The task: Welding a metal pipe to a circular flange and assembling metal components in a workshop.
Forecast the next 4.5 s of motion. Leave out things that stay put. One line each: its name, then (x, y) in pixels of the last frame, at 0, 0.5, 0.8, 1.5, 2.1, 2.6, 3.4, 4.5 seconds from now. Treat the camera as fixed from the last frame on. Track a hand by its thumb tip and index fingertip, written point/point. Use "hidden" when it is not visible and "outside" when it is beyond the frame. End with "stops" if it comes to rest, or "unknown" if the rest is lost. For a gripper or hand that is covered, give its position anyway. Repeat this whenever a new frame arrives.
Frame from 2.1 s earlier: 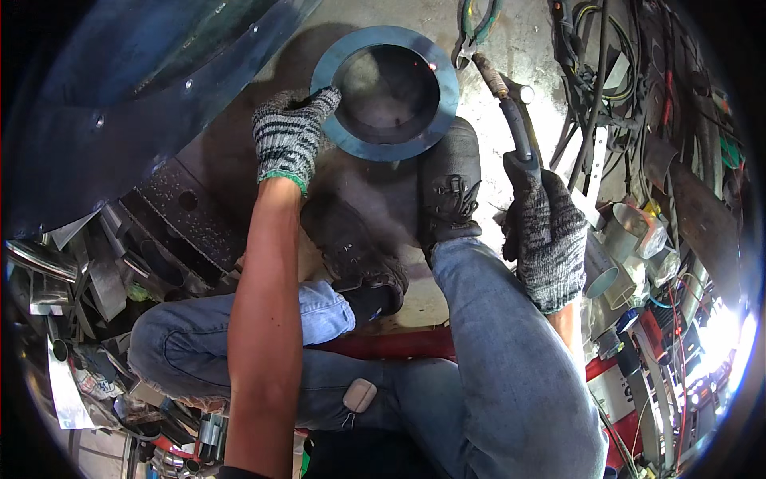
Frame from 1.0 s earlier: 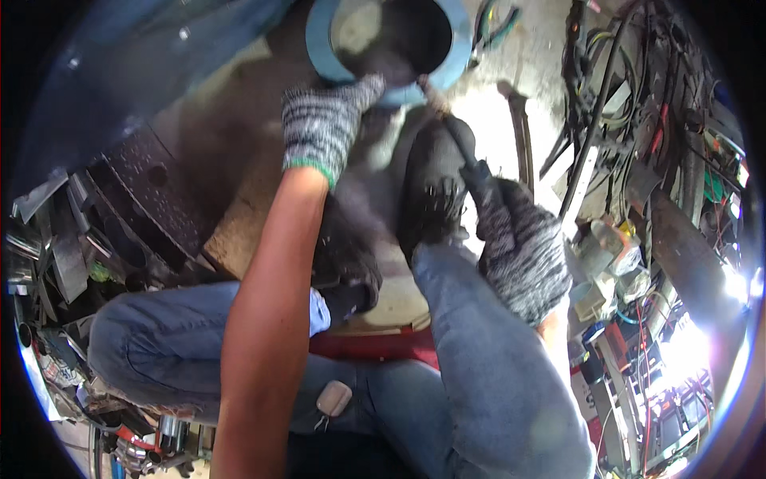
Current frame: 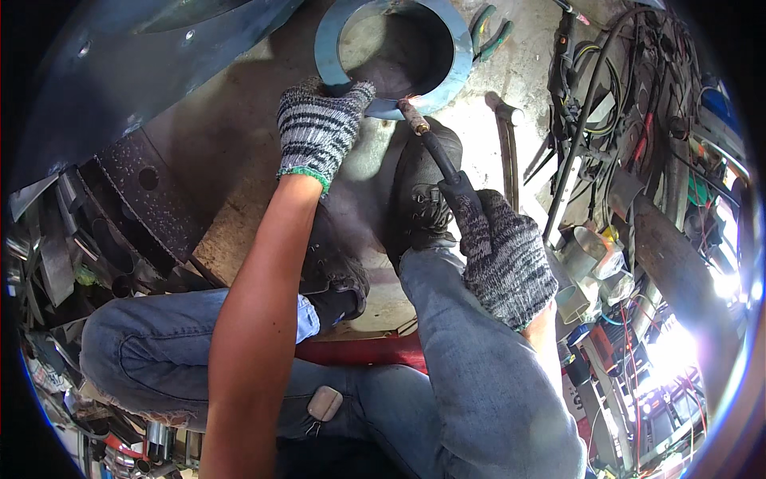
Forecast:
MIG welding torch: (444, 162) (472, 151) (502, 148) (505, 112) (390, 102) (377, 99) (387, 95) (500, 185)
left hand: (362, 94)/(346, 100) (385, 92)/(368, 105) (330, 57)/(304, 66) (342, 61)/(303, 53) (375, 150)/(366, 140) (390, 131)/(393, 128) (399, 132)/(400, 133) (365, 107)/(369, 121)
right hand: (431, 197)/(432, 174) (471, 196)/(474, 179) (489, 193)/(490, 184) (500, 168)/(495, 172) (430, 179)/(424, 162) (404, 177)/(409, 144) (416, 149)/(416, 140) (501, 178)/(513, 169)

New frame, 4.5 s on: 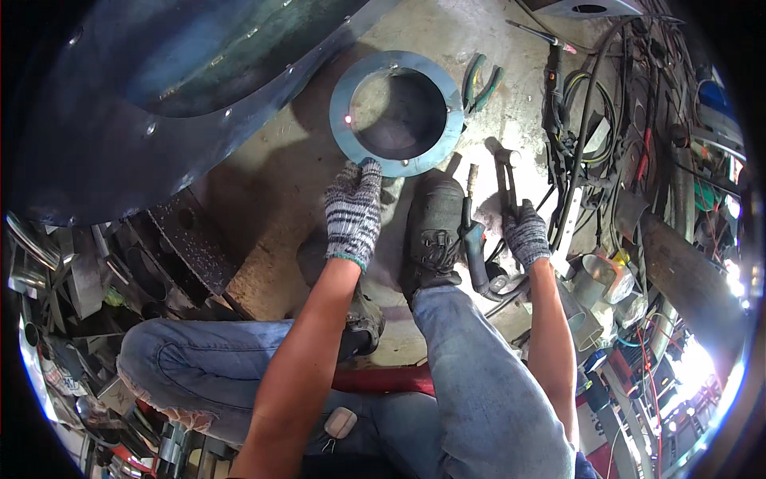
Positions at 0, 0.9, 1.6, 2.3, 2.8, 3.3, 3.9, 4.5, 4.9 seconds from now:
metal pipe with circular flange: (396, 114) (372, 120) (408, 142) (424, 138) (413, 136) (434, 133) (415, 127) stops
steel hammer: (507, 186) (384, 177) (445, 120) (487, 95) (482, 112) (471, 146) (451, 161) (469, 107) (445, 124)
left hand: (371, 162)/(377, 173) (315, 130)/(312, 93) (351, 140)/(358, 100) (335, 154)/(333, 145) (414, 190)/(419, 205) (413, 183)/(413, 191) (395, 172)/(395, 183) (389, 169)/(391, 174) (381, 159)/(377, 162)
right hand: (505, 215)/(516, 205) (449, 192)/(414, 163) (505, 128)/(481, 110) (522, 131)/(522, 96) (502, 163)/(513, 126) (526, 161)/(510, 140) (505, 168)/(488, 136) (490, 163)/(493, 120) (529, 187)/(515, 148)

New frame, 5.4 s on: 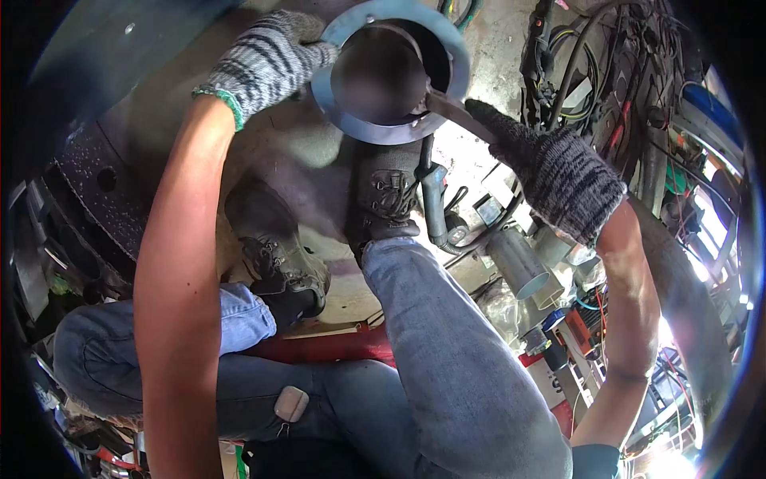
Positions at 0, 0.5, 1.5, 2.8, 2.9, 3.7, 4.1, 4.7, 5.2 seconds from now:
metal pipe with circular flange: (389, 71) (421, 60) (438, 69) (455, 20) (456, 20) (435, 13) (396, 65) stops
steel hammer: (448, 108) (481, 67) (474, 129) (430, 61) (431, 60) (446, 77) (538, 161) (469, 114) (459, 107)
left hand: (328, 50)/(311, 34) (370, 22)/(347, 3) (424, 11)/outside outside outside (398, 6)/outside (327, 24)/(317, 14) (350, 21)/(335, 5) (367, 15)/(358, 6)
right hand: (531, 126)/(522, 83) (542, 163)/(538, 117) (500, 189)/(502, 143) (440, 123)/(451, 81) (442, 123)/(452, 82) (458, 143)/(472, 101) (500, 194)/(522, 177) (485, 207)/(505, 147) (482, 197)/(495, 135)

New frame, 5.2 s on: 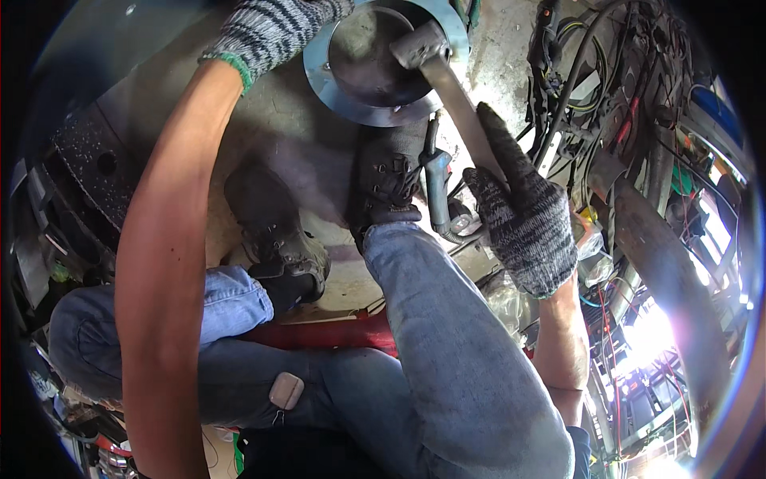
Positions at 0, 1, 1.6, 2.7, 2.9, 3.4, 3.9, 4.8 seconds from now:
metal pipe with circular flange: (384, 54) (372, 0) outside (368, 51) (373, 61) (360, 61) (371, 62) (468, 3)
steel hammer: (448, 90) (417, 24) (416, 34) (504, 142) (492, 135) (482, 129) (493, 131) (475, 111)
left hand: (353, 1)/outside outside outside (308, 67)/(309, 76) (318, 91)/(316, 97) (278, 26)/(266, 21) (331, 22)/(313, 3) outside
right hand: (473, 181)/(486, 118) (428, 73)/(436, 32) (429, 93)/(440, 58) (484, 175)/(494, 165) (473, 171)/(488, 162) (467, 147)/(494, 138) (466, 147)/(499, 138) (457, 139)/(474, 117)

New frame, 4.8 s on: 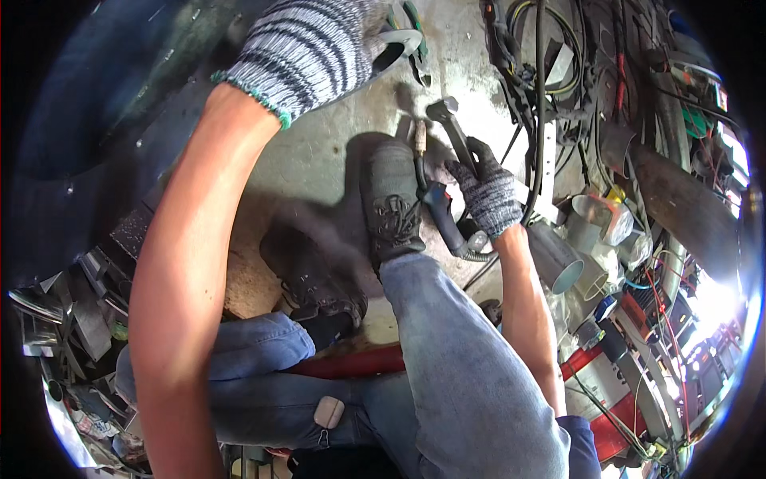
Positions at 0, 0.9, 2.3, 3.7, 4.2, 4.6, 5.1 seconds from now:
metal pipe with circular flange: (383, 48) (353, 79) (341, 121) (341, 117) (336, 119) (326, 132) (326, 161)
steel hammer: (455, 132) (367, 106) (488, 179) (455, 240) stops
left hand: (372, 28)/(332, 28) (404, 27)/(389, 16) (279, 140)/(267, 143) (309, 77)/(296, 53) (271, 101)/(250, 105) (217, 120)/(222, 83) (216, 110)/(216, 83)
right hand: (446, 164)/(458, 137) (416, 116)/(407, 82) (471, 196)/(499, 185) (389, 86)/(396, 76) (388, 83)/(392, 93) (444, 92)/(428, 61) (457, 125)/(437, 80)

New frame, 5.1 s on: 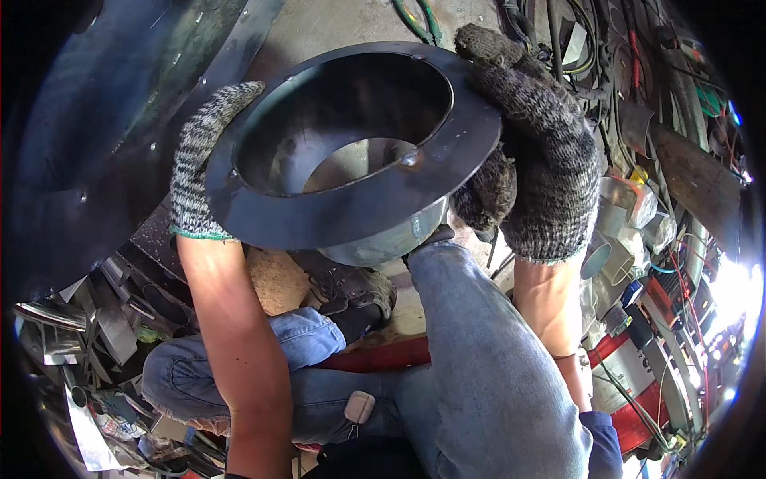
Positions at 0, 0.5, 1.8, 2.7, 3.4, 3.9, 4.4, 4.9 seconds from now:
metal pipe with circular flange: (353, 150) (358, 66) (377, 82) (350, 84) stops
MIG welding torch: (455, 191) (455, 191) (468, 181) (438, 180) (451, 135) (417, 81) (433, 79) (467, 149)
left hand: (233, 106)/(230, 80) (306, 99)/(301, 103) (337, 142)/(353, 155) (464, 235)/(446, 180) (488, 220)/(427, 137) (457, 149)/(404, 90) (485, 161)/(428, 90) (506, 242)/(446, 152)
right hand: (488, 106)/(463, 61) (417, 42)/(423, 26) (451, 197)/(470, 167) (440, 224)/(446, 193) (466, 190)/(471, 158) (426, 134)/(438, 115) (444, 119)/(452, 120) (472, 198)/(486, 179)

